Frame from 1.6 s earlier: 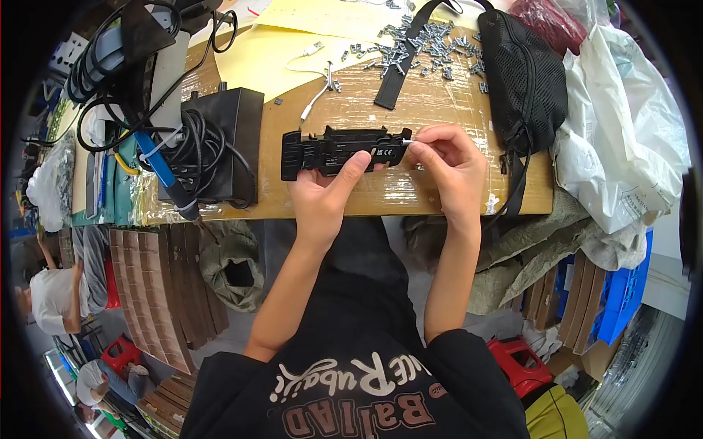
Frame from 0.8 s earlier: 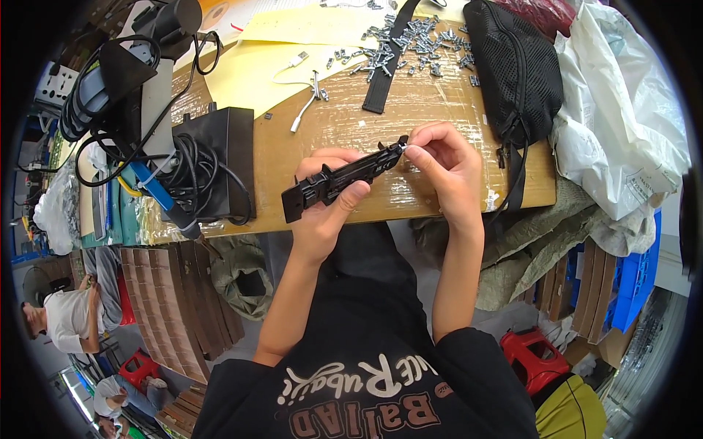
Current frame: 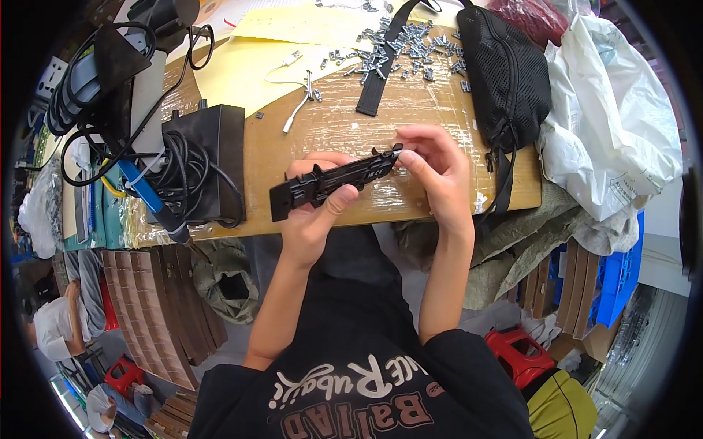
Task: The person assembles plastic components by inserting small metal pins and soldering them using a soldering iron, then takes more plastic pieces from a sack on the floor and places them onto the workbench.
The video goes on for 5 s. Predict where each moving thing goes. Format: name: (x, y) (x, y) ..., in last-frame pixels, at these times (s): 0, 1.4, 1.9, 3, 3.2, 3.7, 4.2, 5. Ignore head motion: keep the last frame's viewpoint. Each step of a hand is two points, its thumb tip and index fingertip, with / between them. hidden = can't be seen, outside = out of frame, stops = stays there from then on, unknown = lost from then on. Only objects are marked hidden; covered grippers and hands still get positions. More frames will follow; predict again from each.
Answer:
black plastic toy car chassis: (336, 180) (359, 228) (363, 224) (356, 219) (351, 228) (356, 227) (362, 229) (310, 285)
small silver pin: (398, 155) (388, 162) (386, 170) (376, 170) (376, 171) (383, 171) hidden hidden
left hand: (353, 189)/(334, 174) (389, 180)/(378, 168) (390, 184)/(380, 174) (380, 181)/(370, 176) (381, 182)/(374, 176) (383, 180)/(373, 182) (383, 185)/(374, 176) (307, 265)/(302, 254)
right hand: (402, 151)/(402, 136) (391, 169)/(389, 156) (392, 175)/(391, 167) (384, 174)/(381, 165) (385, 175)/(382, 166) (389, 173)/(386, 164) (385, 169)/(383, 162) (358, 255)/(349, 241)

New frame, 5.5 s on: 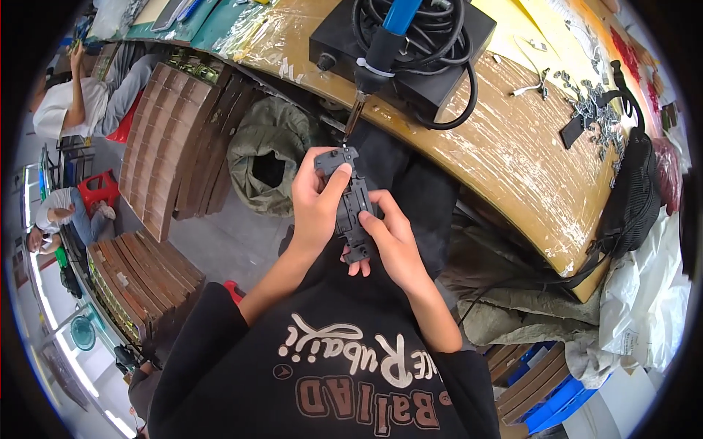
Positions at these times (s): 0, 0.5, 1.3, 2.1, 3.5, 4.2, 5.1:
black plastic toy car chassis: (351, 205) (353, 202) (356, 197) (357, 195) (373, 187) (512, 288) (544, 344)
left hand: (345, 167)/(343, 158) (345, 163)/(344, 152) (351, 157)/(348, 148) (351, 158)/(348, 147) (365, 158)/(364, 165) stops
right hand: (365, 214)/(356, 208) (359, 217)/(358, 199) (362, 209)/(358, 192) (363, 207)/(360, 191) (384, 199)/(393, 185) (499, 291)/(504, 295) (539, 344)/(540, 347)

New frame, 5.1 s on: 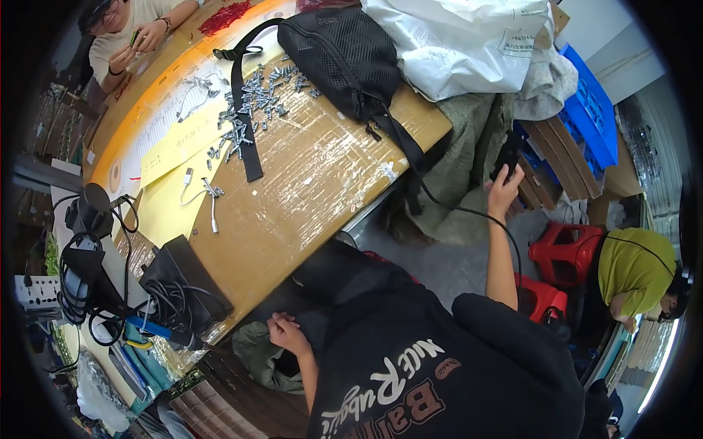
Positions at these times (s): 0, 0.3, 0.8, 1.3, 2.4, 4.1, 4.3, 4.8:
green woven sack: (269, 358) (269, 358) (269, 358) (269, 358) (269, 358) (275, 371) (281, 359) (283, 354)
left hand: (274, 314)/(286, 315) (272, 315)/(285, 317) (278, 315)/(289, 317) (277, 314)/(287, 316) (282, 309)/(290, 317) (294, 349)/(296, 351) (319, 347)/(316, 351) (303, 357)/(295, 358)
right hand: (505, 166)/(510, 164) (482, 171)/(491, 168) (447, 213)/(454, 202) (274, 157)/(267, 138) (232, 117)/(230, 105) (301, 213)/(295, 200) (303, 209)/(297, 190) (310, 246)/(292, 206)

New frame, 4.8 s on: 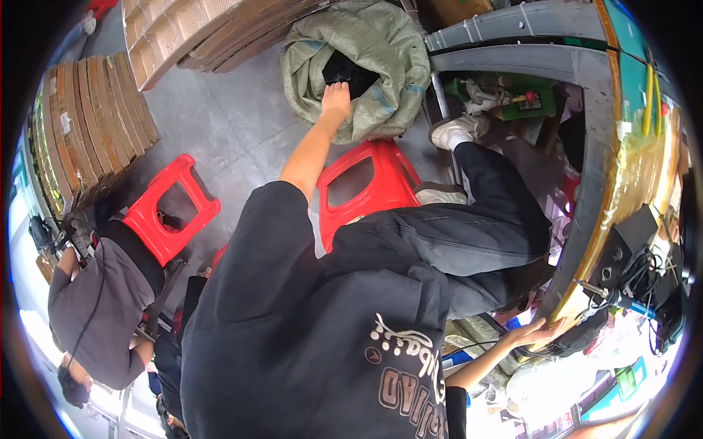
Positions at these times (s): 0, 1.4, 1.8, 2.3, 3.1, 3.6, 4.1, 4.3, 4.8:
green woven sack: (355, 71) hidden (369, 72) (369, 72) (374, 91) (363, 96) (363, 102) (365, 104) (357, 106)
left hand: (345, 98)/(344, 86) (313, 164)/(302, 147) (291, 211)/(283, 201) (273, 216)/(268, 209) (303, 96)/(301, 91) (332, 118)/(334, 114) (328, 131)/(327, 132) (329, 138)/(324, 141) (310, 131)/(312, 126)
right hand: (547, 318)/(565, 320) (545, 309)/(559, 310) (545, 314)/(543, 308) (490, 285)/(489, 281) (359, 114)/(352, 103) (369, 88)/(375, 88) (342, 123)/(350, 110) (337, 121)/(346, 109) (314, 123)/(322, 106)

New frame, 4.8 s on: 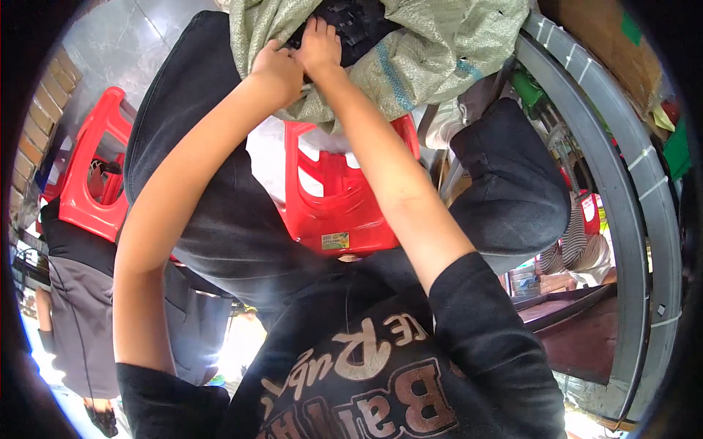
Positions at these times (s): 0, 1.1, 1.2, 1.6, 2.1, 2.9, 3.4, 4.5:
green woven sack: (373, 49) (359, 43) (354, 41) (368, 32) (381, 37) (396, 13) outside (386, 8)
left hand: (285, 84)/(289, 68) (323, 124)/(324, 96) (320, 128)/(321, 99) (354, 108)/(358, 86) (334, 32)/(335, 20) outside outside outside
right hand: (293, 50)/(311, 24) (320, 45)/(326, 30) (312, 46)/(317, 31) (320, 32)/(331, 22) outside unknown

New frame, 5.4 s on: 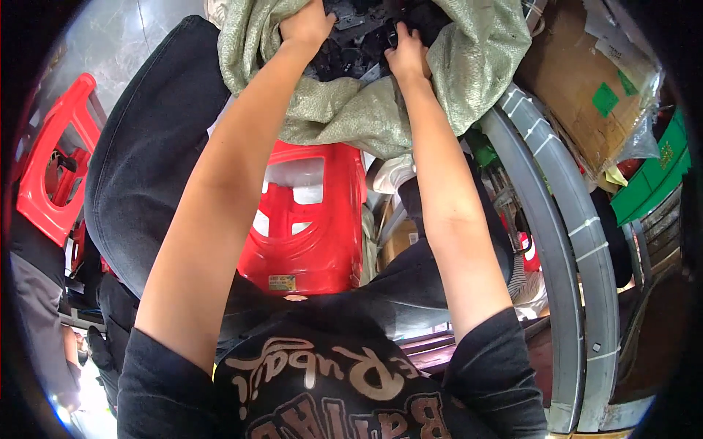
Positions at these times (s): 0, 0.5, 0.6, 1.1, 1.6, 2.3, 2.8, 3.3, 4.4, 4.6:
green woven sack: (371, 60) (371, 60) (371, 60) (371, 60) (371, 60) (371, 60) (371, 60) (371, 60) (354, 58) (354, 61)
bunch of black plastic chassis: (401, 35) (398, 68) (390, 69) (439, 43) (433, 271) outside (564, 393) outside hidden hidden
bunch of black plastic chassis: hidden (325, 28) (322, 32) (335, 40) (229, 166) outside (541, 433) outside hidden hidden
left hand: (339, 13)/outside (315, 38)/(309, 9) (306, 38)/(301, 11) (315, 61)/(305, 24) (237, 164)/(213, 104) outside (536, 402)/(580, 413) (533, 409)/(551, 411) (281, 66)/(275, 45) (282, 73)/(272, 38)
right hand: (388, 49)/(398, 24) (390, 77)/(415, 51) (383, 84)/(400, 51) (387, 73)/(439, 52) (439, 399)/(516, 337) outside (574, 413)/(588, 413) outside (316, 70)/(326, 49) (292, 73)/(299, 38)

